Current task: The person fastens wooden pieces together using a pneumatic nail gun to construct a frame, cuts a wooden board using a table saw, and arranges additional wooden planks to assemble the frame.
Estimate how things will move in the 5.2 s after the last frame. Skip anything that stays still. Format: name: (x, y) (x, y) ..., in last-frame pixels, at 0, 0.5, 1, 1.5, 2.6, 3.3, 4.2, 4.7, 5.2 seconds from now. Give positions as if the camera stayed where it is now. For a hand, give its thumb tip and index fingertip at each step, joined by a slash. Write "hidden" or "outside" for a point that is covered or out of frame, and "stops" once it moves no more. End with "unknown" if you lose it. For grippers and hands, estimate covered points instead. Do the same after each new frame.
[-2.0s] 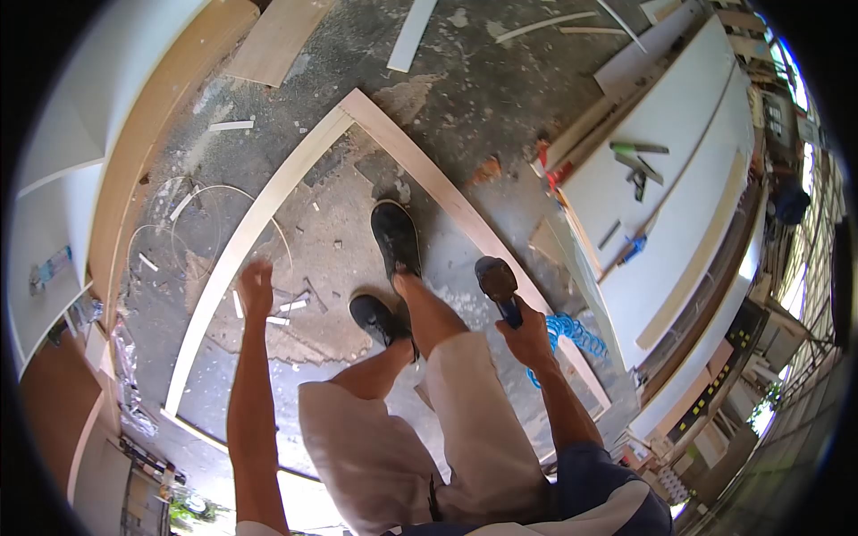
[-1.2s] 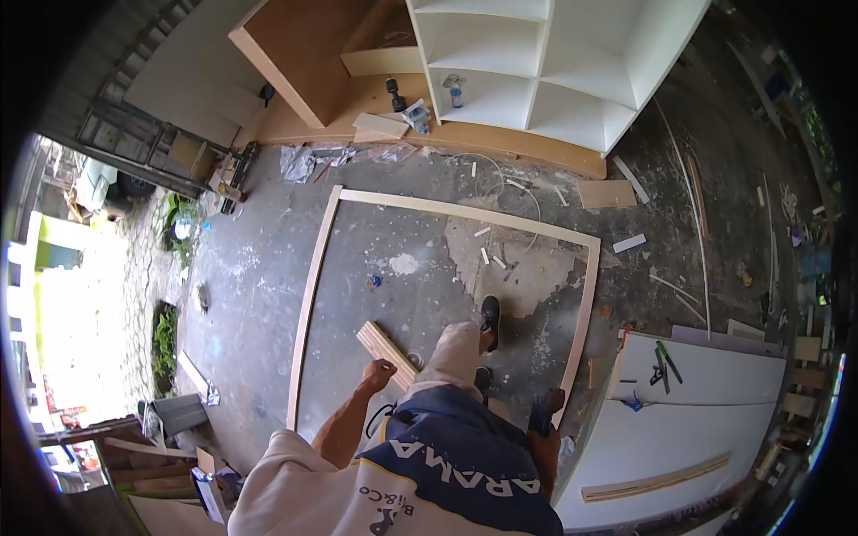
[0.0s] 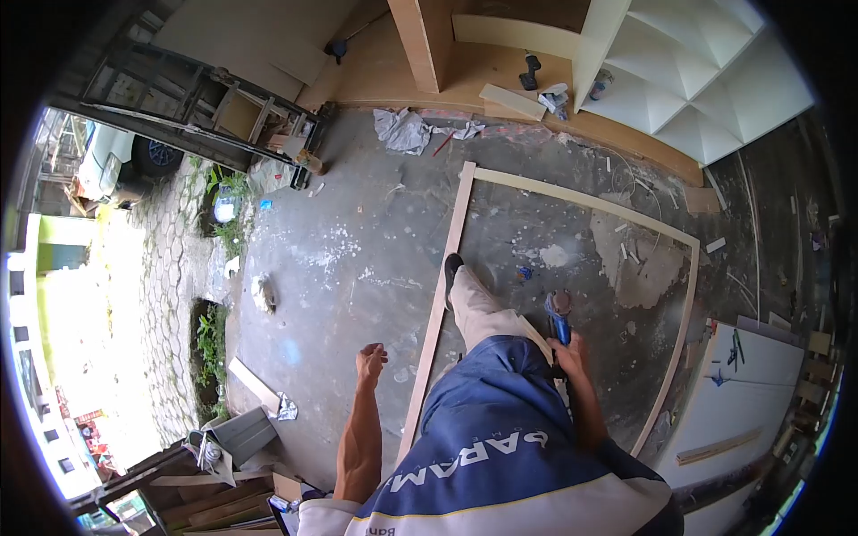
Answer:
blue pneumatic nail gun: (559, 315) (485, 210) (486, 198) (517, 231) stops
long pale yellow wooden strip: (597, 202) (597, 202) (597, 202) (597, 202) (533, 177) stops
long pinkish wooden strip: (426, 359) (426, 359) (426, 359) (455, 246) (457, 232) stops
left hand: (381, 344)/(383, 345) (347, 198)/(350, 200) (400, 161)/(400, 163) (472, 175)/(474, 156) (476, 180)/(477, 166) stops
right hand: (550, 338)/(558, 340) (477, 226)/(491, 224) (473, 204)/(481, 213) (504, 234)/(513, 238) (478, 203)/(485, 198) (480, 181)/(484, 169) (480, 180)/(483, 171) (479, 181)/(483, 171) (485, 184)/(493, 177)

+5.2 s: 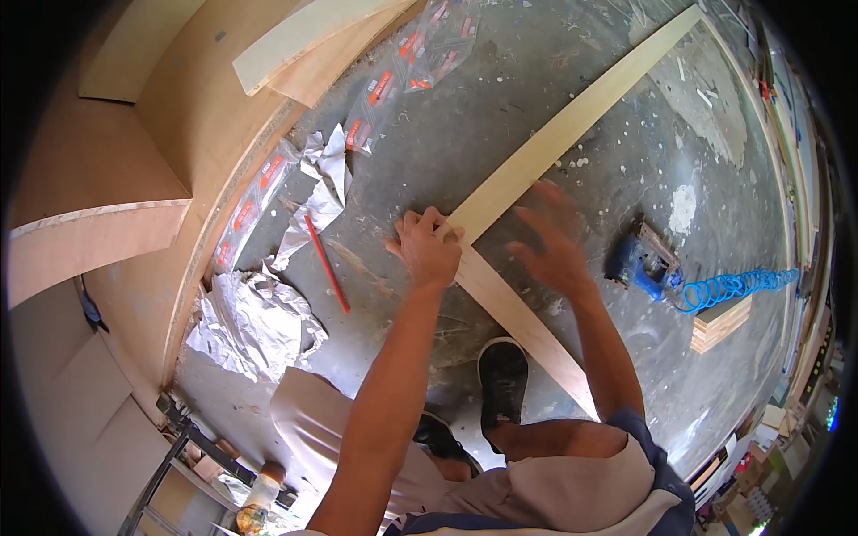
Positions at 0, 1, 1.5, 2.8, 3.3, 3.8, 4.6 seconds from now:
blue pneumatic nail gun: (646, 261) (603, 261) (519, 271) (511, 270) (528, 246) (491, 241) (495, 244)
right hand: (526, 246)/(530, 214) (599, 298)/(606, 286) (526, 316)/(534, 304) (521, 311)/(526, 300) (531, 295)/(535, 287) (500, 289)/(504, 282) (502, 289)/(509, 283)

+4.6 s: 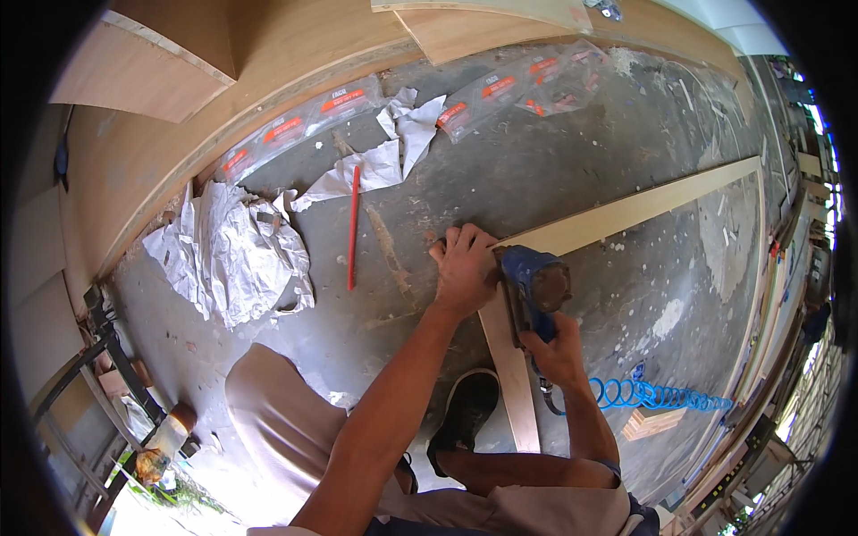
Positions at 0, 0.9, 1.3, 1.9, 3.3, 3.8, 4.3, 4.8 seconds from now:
blue pneumatic nail gun: (534, 288) (536, 295) (535, 296) (535, 296) (553, 316) (603, 366) (597, 369) outside
long pale yellow wooden strip: (641, 206) (638, 206) (637, 206) (639, 206) (637, 201) (620, 191) (676, 159) (676, 159)
left hand: (492, 274)/(496, 245) (495, 275)/(496, 245) (494, 274)/(497, 246) (493, 272)/(496, 244) (498, 282)/(496, 244) (500, 264)/(497, 248) (425, 266)/(423, 254) outside
right hand: (526, 333)/(531, 329) (530, 341)/(536, 330) (530, 341)/(535, 333) (531, 340)/(539, 337) (543, 358)/(548, 348) (586, 385)/(616, 368) (580, 391)/(598, 384) outside

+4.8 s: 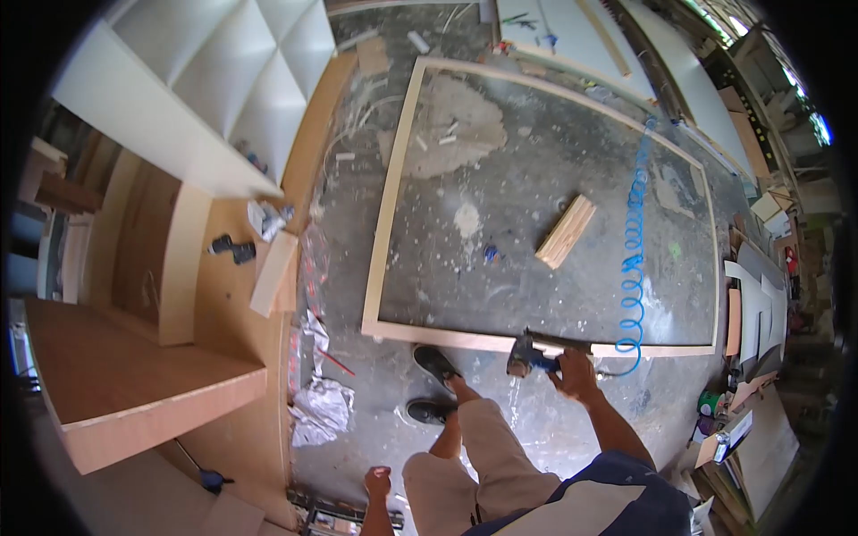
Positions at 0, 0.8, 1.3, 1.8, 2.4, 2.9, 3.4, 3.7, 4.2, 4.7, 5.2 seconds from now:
blue pneumatic nail gun: (540, 355) (673, 403) (694, 375) (714, 318) (709, 221) (656, 175) (632, 178) (631, 187) stops
stack of short wooden planks: (568, 233) (568, 233) (568, 233) (568, 233) (568, 233) (568, 233) (568, 233) (568, 233) (574, 208) stops
small bundle of short wooden planks: (559, 228) (559, 228) (559, 228) (559, 228) (559, 228) (559, 228) (559, 228) (559, 228) (565, 203) stops
left hand: (387, 468)/(385, 467) (463, 442)/(464, 444) (550, 391)/(542, 396) (633, 248)/(626, 250) (620, 240)/(621, 251) (628, 228)/(619, 230) (586, 235)/(563, 214) (578, 237)/(557, 211) (582, 212)/(558, 200) (571, 213)/(560, 214) (568, 217)/(557, 216)
right hand: (548, 374)/(558, 364) (667, 421)/(675, 413) (691, 392)/(697, 387) (714, 330)/(718, 328) (710, 230)/(714, 230) (662, 185)/(663, 183) (634, 187)/(637, 184) (630, 196)/(632, 192) (589, 201)/(587, 206) (575, 210)/(574, 208) (572, 213)/(578, 211)

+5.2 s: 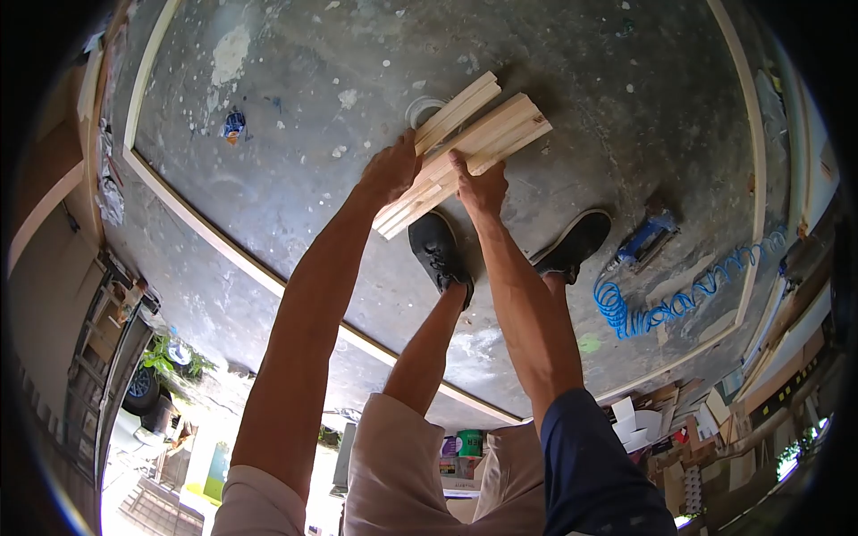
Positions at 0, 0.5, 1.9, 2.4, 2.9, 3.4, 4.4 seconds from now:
stack of short wooden planks: (463, 161) (464, 164) (263, 169) hidden hidden hidden hidden
small bundle of short wooden planks: (436, 127) (431, 134) (457, 161) stops
left hand: (423, 155)/(412, 134) (436, 177)/(407, 132) (276, 212)/(250, 201) unknown
right hand: (451, 155)/(490, 157) (459, 165)/(480, 174) (594, 390)/(602, 384) (574, 488)/(571, 484) outside/(674, 532) unknown

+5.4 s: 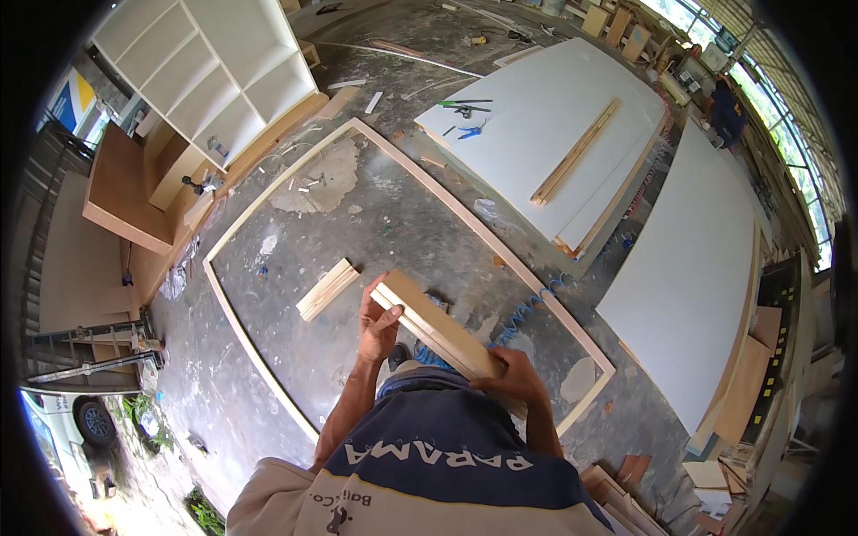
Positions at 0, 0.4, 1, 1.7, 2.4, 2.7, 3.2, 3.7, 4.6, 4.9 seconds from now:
stack of short wooden planks: (436, 328) (391, 324) (364, 329) (343, 327) (353, 312) (338, 307) (356, 298) (352, 292) hidden hidden
left hand: (402, 308)/(387, 275) (359, 302)/(349, 274) (336, 304)/(332, 279) (321, 305)/(321, 287) (358, 310)/(346, 320) (370, 335)/(354, 339) (342, 322)/(342, 314) (385, 344)/(380, 328) (522, 390)/(515, 388) (589, 375)/(585, 376)
right hand: (474, 387)/(484, 358) (431, 382)/(447, 356) (404, 383)/(422, 359) (383, 378)/(407, 357) (389, 371)/(397, 359) (356, 368)/(371, 355) (439, 421)/(440, 423) (450, 467)/(450, 469) (533, 492)/(531, 493) (594, 478)/(589, 479)

